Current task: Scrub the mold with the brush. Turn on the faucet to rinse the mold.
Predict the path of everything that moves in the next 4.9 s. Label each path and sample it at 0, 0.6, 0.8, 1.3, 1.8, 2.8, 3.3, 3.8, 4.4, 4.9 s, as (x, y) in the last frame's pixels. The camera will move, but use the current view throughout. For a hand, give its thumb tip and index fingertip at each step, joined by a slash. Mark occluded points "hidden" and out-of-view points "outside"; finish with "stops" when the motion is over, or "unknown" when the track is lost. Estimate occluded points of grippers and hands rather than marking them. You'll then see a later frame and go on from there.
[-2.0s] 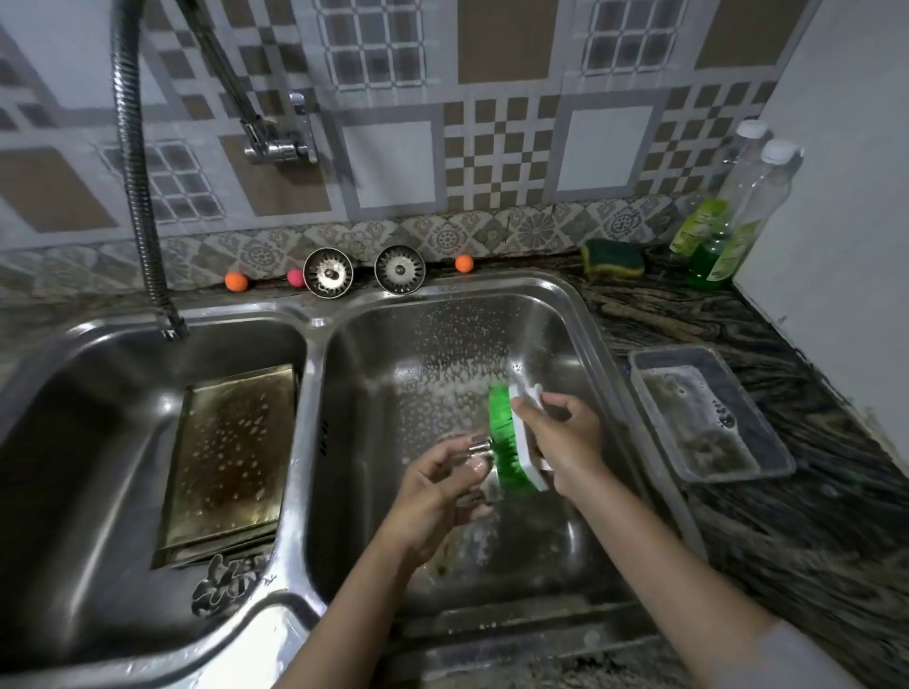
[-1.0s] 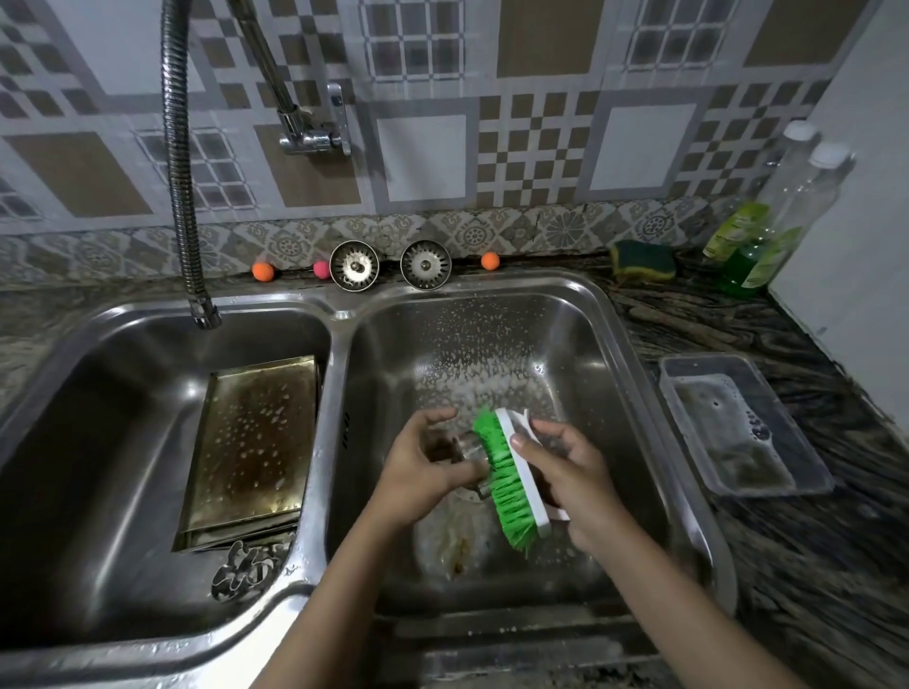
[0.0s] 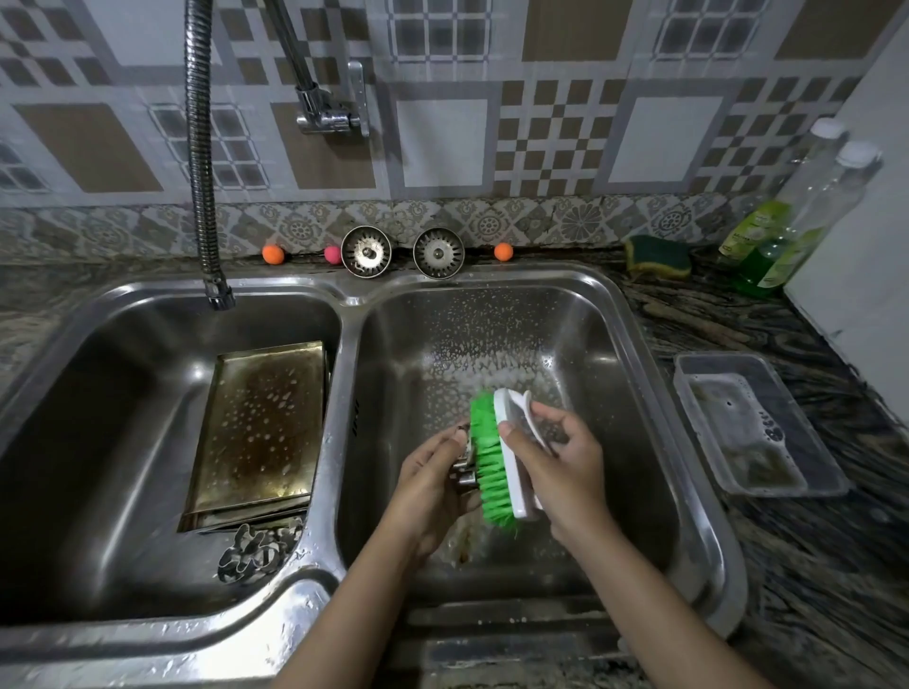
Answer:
green and white scrub brush: (504, 456) (496, 483) (488, 494) (485, 527) (676, 640) (857, 673) hidden hidden hidden hidden
small metal cookie mold: (464, 462) (267, 487) (270, 520) hidden hidden hidden hidden hidden hidden hidden
chrome faucet handle: (359, 98) (359, 98) (359, 98) (359, 98) (359, 98) (359, 98) (359, 98) (360, 113) (345, 126) (345, 126)
left hand: (474, 437)/(492, 429) (281, 498)/(279, 471) (279, 539)/(280, 509) (337, 494)/(312, 439) (368, 529)/(330, 464) (281, 432)/(283, 395) (216, 275)/(214, 245) (221, 264)/(219, 248) (209, 336)/(217, 301) (232, 468)/(250, 442)
right hand: (496, 428)/(522, 408) (492, 455)/(515, 430) (482, 467)/(504, 440) (482, 486)/(507, 462) (643, 567)/(673, 539) (498, 403)/(525, 355) (335, 154)/(343, 123) (354, 100)/(353, 98) (249, 429)/(249, 405) (249, 548)/(231, 532)

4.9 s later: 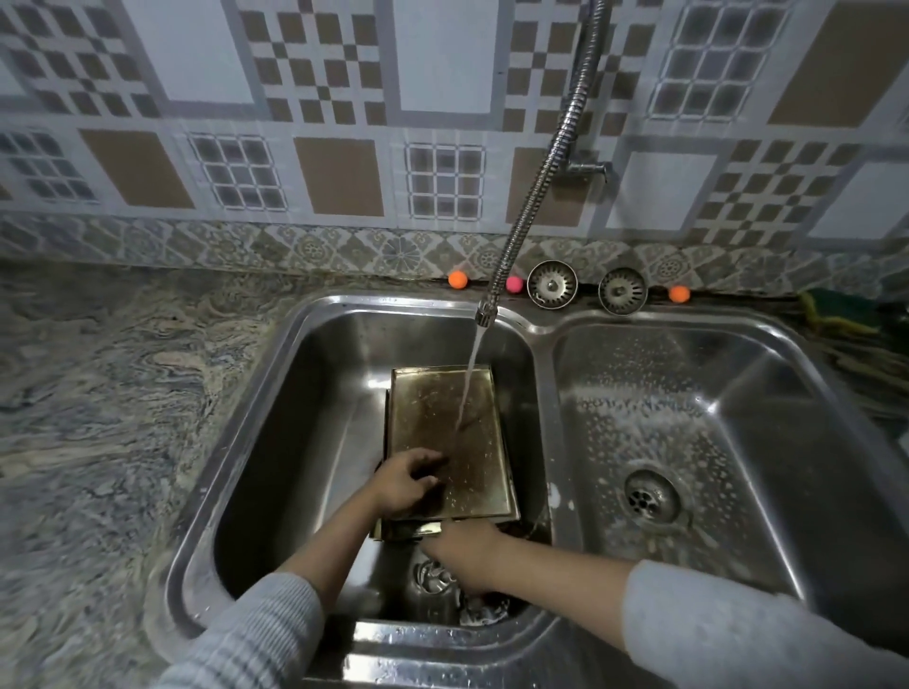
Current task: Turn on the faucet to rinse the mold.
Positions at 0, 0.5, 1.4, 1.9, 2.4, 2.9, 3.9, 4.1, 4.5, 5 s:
small metal cookie mold: hidden (463, 391) (472, 371) (456, 375) (488, 368) (458, 371) (470, 365) (489, 366) (453, 367) (638, 513)
left hand: (433, 480)/(441, 456) (445, 387)/(454, 381) (463, 372)/(455, 363) (441, 382)/(438, 370) (471, 370)/(469, 365) (441, 371)/(440, 364) (456, 366)/(455, 356) (472, 365)/(470, 356) (436, 368)/(437, 354) (446, 562)/(453, 550)
right hand: (461, 562)/(436, 543) (458, 394)/(459, 377) (487, 363)/(486, 358) (472, 371)/(471, 362) (505, 362)/(503, 355) (473, 362)/(472, 356) (485, 354)/(489, 360) (503, 355)/(503, 361) (465, 358)/(469, 361) (646, 526)/(640, 503)

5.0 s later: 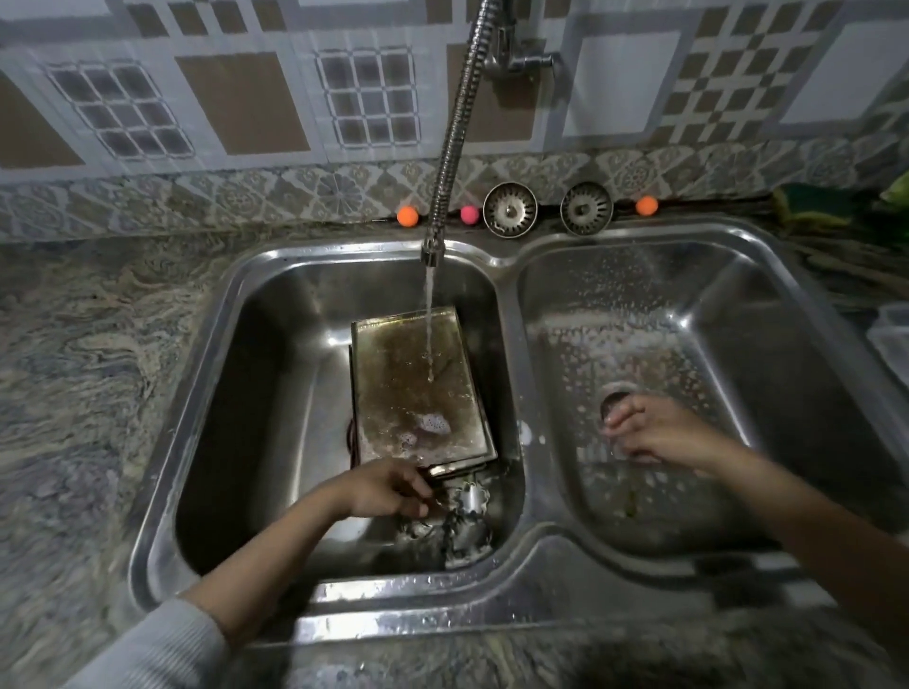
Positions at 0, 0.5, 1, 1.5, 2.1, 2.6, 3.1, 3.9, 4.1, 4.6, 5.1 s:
small metal cookie mold: (611, 440) (599, 502) (591, 506) stops
fluted metal cookie mold: hidden (474, 499) (469, 453) (442, 349) (438, 314) (418, 313) (444, 312) (430, 310) (444, 309) (411, 307) (500, 369)
left hand: (425, 511)/(433, 499) (472, 492)/(485, 476) (456, 436)/(471, 423) (421, 349)/(434, 345) (431, 314)/(433, 308) (410, 311)/(406, 299) (433, 303)/(437, 297) (420, 298)/(422, 291) (437, 298)/(438, 294) (399, 309)/(403, 299) (439, 400)/(441, 375)
right hand: (621, 451)/(613, 430) (620, 510)/(595, 487) (563, 430)/(562, 406) (443, 355)/(444, 332) (448, 321)/(447, 300) (427, 320)/(425, 299) (456, 316)/(454, 293) (444, 313)/(442, 292) (458, 315)/(454, 294) (426, 320)/(426, 301) (512, 379)/(506, 343)

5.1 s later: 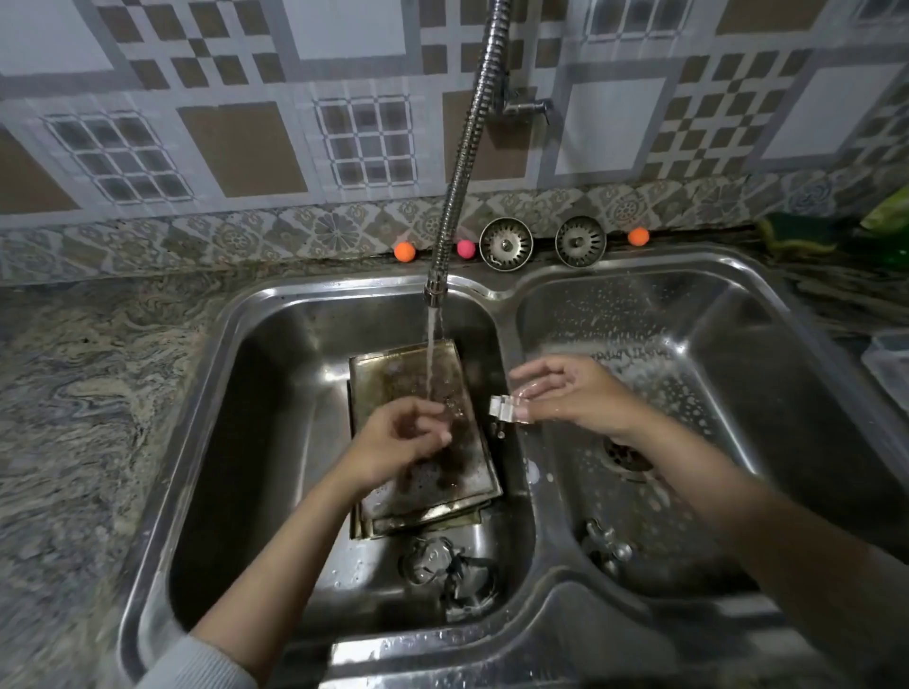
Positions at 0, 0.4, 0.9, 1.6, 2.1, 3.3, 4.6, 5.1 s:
fluted metal cookie mold: (507, 409) (608, 534) (612, 548) hidden hidden hidden hidden hidden
smooth-sided metal cookie mold: (428, 560) (433, 564) (440, 569) (448, 379) (444, 347) stops
left hand: (444, 441)/(445, 414) (427, 590)/(450, 584) (434, 569)/(446, 568) (437, 382)/(443, 365) (428, 346)/(432, 341) (427, 333)/(429, 328) (426, 331)/(428, 328) (427, 341)/(428, 332)
right hand: (518, 418)/(510, 381) (619, 566)/(602, 519) (594, 532)/(585, 484) (462, 374)/(456, 355) (456, 347)/(458, 333) (462, 336)/(461, 323) (461, 334)/(460, 326) (455, 331)/(457, 330)

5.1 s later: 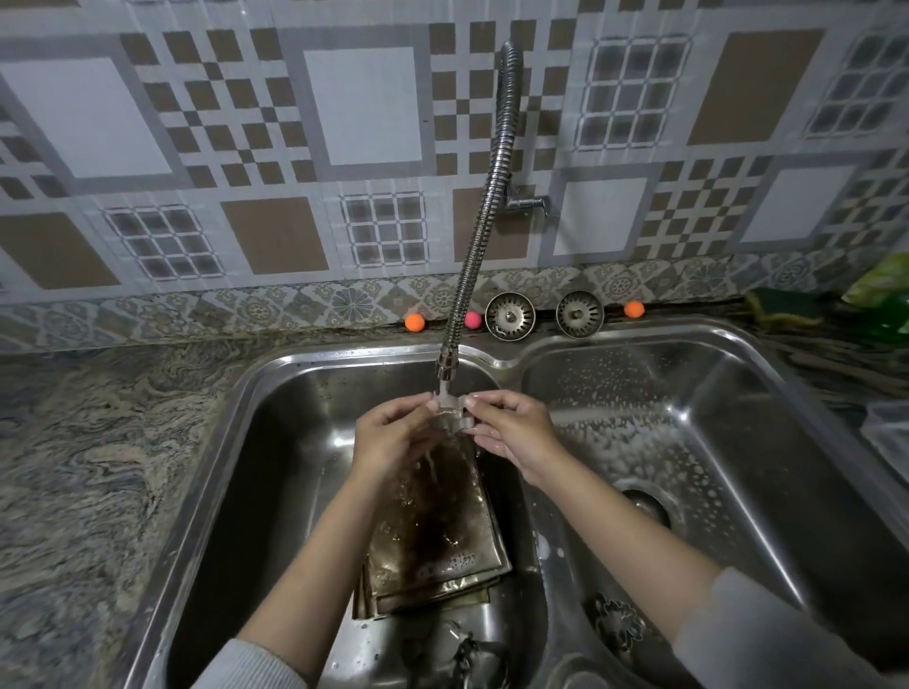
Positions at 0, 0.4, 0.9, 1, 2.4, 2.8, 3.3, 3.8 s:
smooth-sided metal cookie mold: (452, 413) (476, 429) (618, 619) (613, 620) hidden hidden hidden hidden
rounded metal cookie mold: (481, 662) (481, 662) (481, 662) (486, 668) (452, 421) (456, 424) (430, 423) (454, 413)
left hand: (436, 410)/(437, 401) (415, 453)/(418, 443) (460, 687)/(489, 637) outside/(500, 640) (442, 414)/(431, 414) (444, 418)/(433, 419) (418, 411)/(407, 416) (439, 404)/(432, 409)
right hand: (463, 401)/(464, 399) (490, 431)/(497, 426) (637, 651)/(640, 624) (635, 656)/(633, 627) (474, 422)/(473, 410) (476, 419)/(479, 404) (451, 420)/(450, 406) (473, 410)/(475, 398)

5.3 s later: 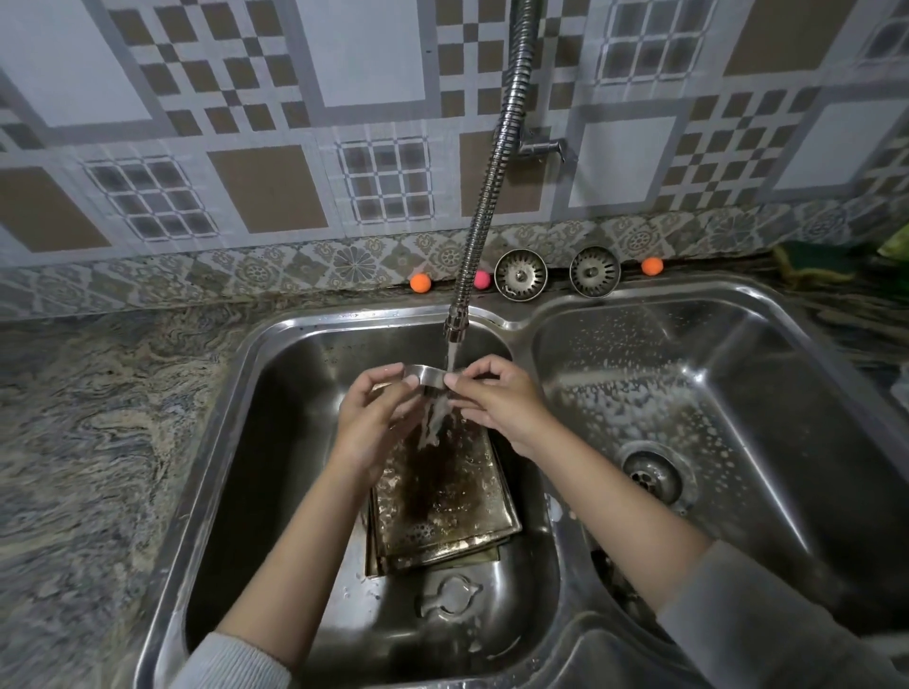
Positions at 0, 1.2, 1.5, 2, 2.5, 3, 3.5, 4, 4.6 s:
rounded metal cookie mold: (428, 379) (633, 580) (633, 580) (633, 580) hidden hidden hidden hidden hidden
candy-shaped metal cookie mold: (450, 597) (450, 597) (459, 598) (495, 491) (470, 383) (451, 373) (439, 375) (492, 366) (413, 376)
left hand: (418, 381)/(408, 368) (429, 611)/(441, 606) (442, 623)/(446, 585) (453, 499)/(455, 476) (441, 382)/(443, 384) (432, 376)/(432, 369) (417, 374)/(415, 368) (467, 370)/(467, 364) (389, 382)/(387, 368)
right hand: (446, 379)/(461, 380) (637, 566)/(632, 516) (608, 529)/(606, 483) (541, 472)/(533, 446) (495, 383)/(493, 372) (483, 368)/(484, 361) (469, 369)/(469, 363) (517, 367)/(519, 356) (445, 376)/(447, 363)

